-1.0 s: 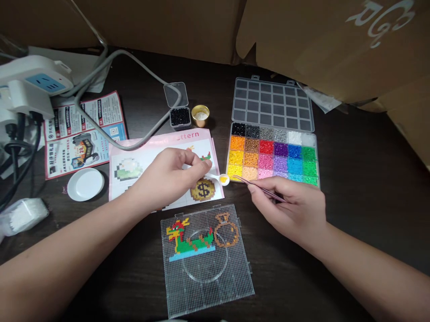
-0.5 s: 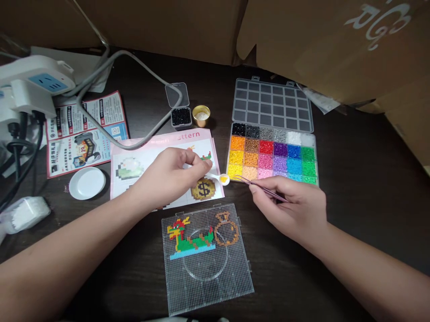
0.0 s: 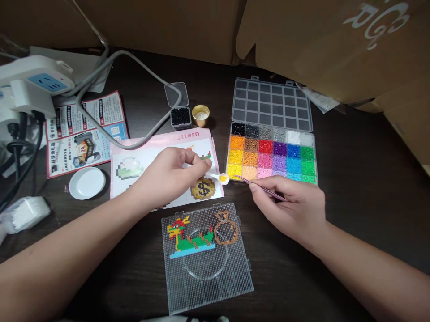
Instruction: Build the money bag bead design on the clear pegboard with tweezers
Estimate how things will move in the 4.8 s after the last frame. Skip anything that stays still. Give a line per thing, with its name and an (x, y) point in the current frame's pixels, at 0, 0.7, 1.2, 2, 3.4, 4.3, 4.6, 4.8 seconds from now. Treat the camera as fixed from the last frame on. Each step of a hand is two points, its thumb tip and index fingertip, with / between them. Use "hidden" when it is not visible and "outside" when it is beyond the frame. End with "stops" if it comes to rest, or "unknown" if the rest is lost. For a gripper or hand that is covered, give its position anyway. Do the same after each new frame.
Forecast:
pink metal tweezers: (261, 189) (260, 188) (255, 195) (262, 187) stops

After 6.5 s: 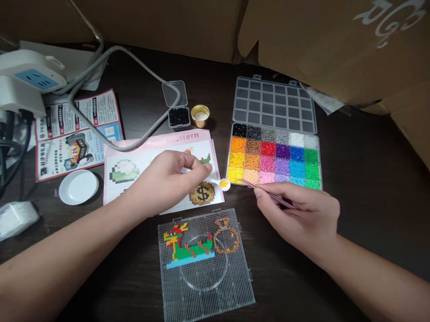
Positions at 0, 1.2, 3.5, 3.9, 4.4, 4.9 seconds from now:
small white plastic spoon: (218, 182) (219, 182) (210, 189) (213, 196) (209, 206) (215, 204)
pink metal tweezers: (267, 193) (266, 193) (352, 286) (344, 287) (244, 210) (256, 215)
spoonful of yellow beads: (224, 184) (224, 185) (218, 193) (219, 201) (216, 213) (222, 209)
left hand: (210, 167)/(195, 188) (209, 168)/(196, 187) (208, 174)/(188, 191) (209, 179)/(192, 195) (208, 191)/(192, 206) (214, 194)/(196, 206)
right hand: (260, 191)/(258, 193) (258, 191)/(257, 193) (334, 291)/(333, 280) (307, 273)/(307, 279) (232, 211)/(228, 211) (262, 228)/(255, 227)

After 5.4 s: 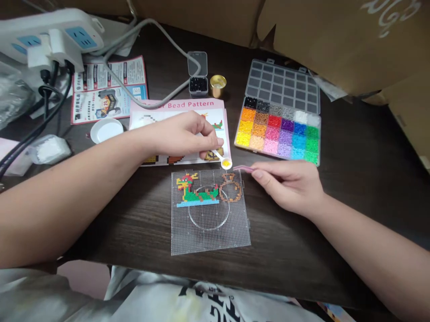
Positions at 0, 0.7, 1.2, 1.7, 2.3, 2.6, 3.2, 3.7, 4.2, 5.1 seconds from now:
small white plastic spoon: (221, 158) (221, 159) (223, 155) (242, 112) (241, 116) (242, 113) (237, 109) (239, 110) (255, 123) (256, 124)
pink metal tweezers: (252, 170) (245, 171) (257, 169) (271, 162) (272, 159) (271, 159) (268, 158) (267, 161) (289, 138) (295, 126)
spoonful of yellow beads: (226, 164) (225, 165) (228, 161) (249, 116) hidden hidden hidden hidden hidden hidden
left hand: (223, 144)/(210, 157) (223, 146)/(215, 158) (225, 140)/(211, 155) (244, 99)/(226, 119) (236, 123)/(226, 127) (237, 115)/(229, 120) (234, 102)/(225, 112) (234, 104)/(226, 112) (254, 124)/(244, 125) (252, 123)/(244, 129)
right hand: (254, 177)/(245, 176) (247, 177)/(238, 170) (253, 172)/(245, 166) (265, 166)/(256, 166) (265, 162)/(257, 162) (265, 162)/(257, 163) (263, 160)/(252, 163) (260, 163)/(252, 164) (286, 139)/(283, 143) (296, 131)/(282, 139)

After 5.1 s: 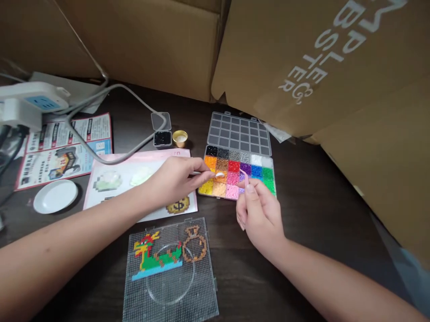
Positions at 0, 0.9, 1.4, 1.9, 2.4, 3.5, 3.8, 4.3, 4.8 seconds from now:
small white plastic spoon: (216, 175) (202, 190) (176, 233) (181, 227) (181, 228) (181, 228) (181, 225) (180, 218) (176, 216)
pink metal tweezers: (246, 181) (235, 198) (216, 239) (210, 231) (209, 230) (207, 230) (215, 222) (223, 189) (211, 221)
spoonful of light orange beads: (220, 176) (208, 194) (183, 237) (188, 231) (186, 232) (185, 230) (187, 227) (185, 219) (183, 218)
left hand: (211, 176)/(207, 179) (206, 179)/(186, 189) (174, 220)/(158, 236) (177, 214)/(162, 234) (182, 216)/(161, 239) (182, 219)/(163, 235) (178, 215)/(162, 233) (175, 212)/(161, 224) (173, 210)/(153, 228)
right hand: (246, 186)/(239, 191) (237, 202)/(228, 205) (211, 244)/(202, 241) (209, 237)/(200, 238) (209, 234)/(204, 237) (206, 234)/(206, 242) (214, 221)/(206, 229) (221, 192)/(217, 196) (212, 223)/(203, 222)

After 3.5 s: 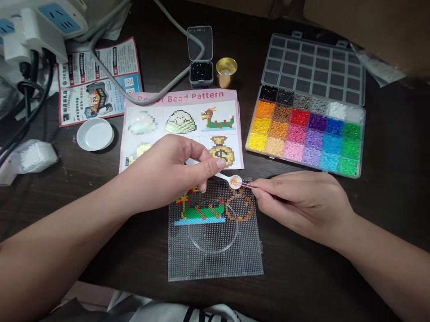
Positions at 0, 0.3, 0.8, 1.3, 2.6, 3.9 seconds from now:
small white plastic spoon: (228, 179) (227, 176) (225, 169) (221, 165) (226, 172) (226, 174)
pink metal tweezers: (257, 188) (274, 178) (289, 139) (270, 175) (263, 195) (264, 218)
spoonful of light orange beads: (234, 182) (236, 180) (232, 171) (230, 169) (232, 175) (231, 177)
left hand: (230, 169)/(206, 184) (225, 164)/(204, 182) (220, 160)/(202, 173) (218, 158)/(194, 175) (225, 156)/(200, 175) (225, 158)/(201, 174)
right hand: (257, 192)/(253, 200) (274, 177)/(260, 185) (287, 142)/(275, 149) (272, 178)/(259, 175) (267, 202)/(256, 200) (267, 226)/(257, 229)

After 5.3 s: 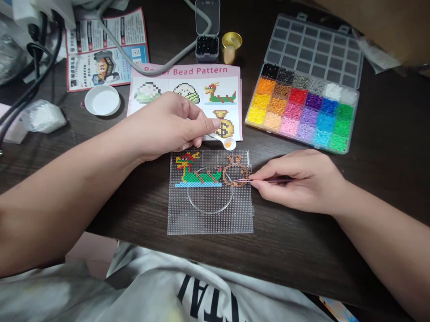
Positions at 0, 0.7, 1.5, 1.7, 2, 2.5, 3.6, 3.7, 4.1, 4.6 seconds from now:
small white plastic spoon: (224, 141) (222, 141) (221, 147) (222, 153) (223, 153) (223, 153) (221, 144) stops
pink metal tweezers: (262, 181) (261, 180) (270, 174) (270, 159) (264, 163) (261, 164) (270, 180) (269, 178) stops
spoonful of light orange beads: (228, 144) (228, 144) (227, 153) (228, 158) (230, 159) (230, 158) (226, 151) stops
left hand: (222, 124)/(201, 141) (223, 125)/(200, 140) (223, 132)/(202, 146) (225, 137)/(206, 151) (229, 137)/(206, 152) (230, 136)/(205, 153) (223, 133)/(199, 142) stops
right hand: (255, 185)/(252, 188) (256, 186)/(252, 188) (259, 180)/(254, 179) (262, 165)/(259, 161) (253, 169)/(250, 164) (252, 169)/(248, 165) (261, 186)/(257, 186) stops

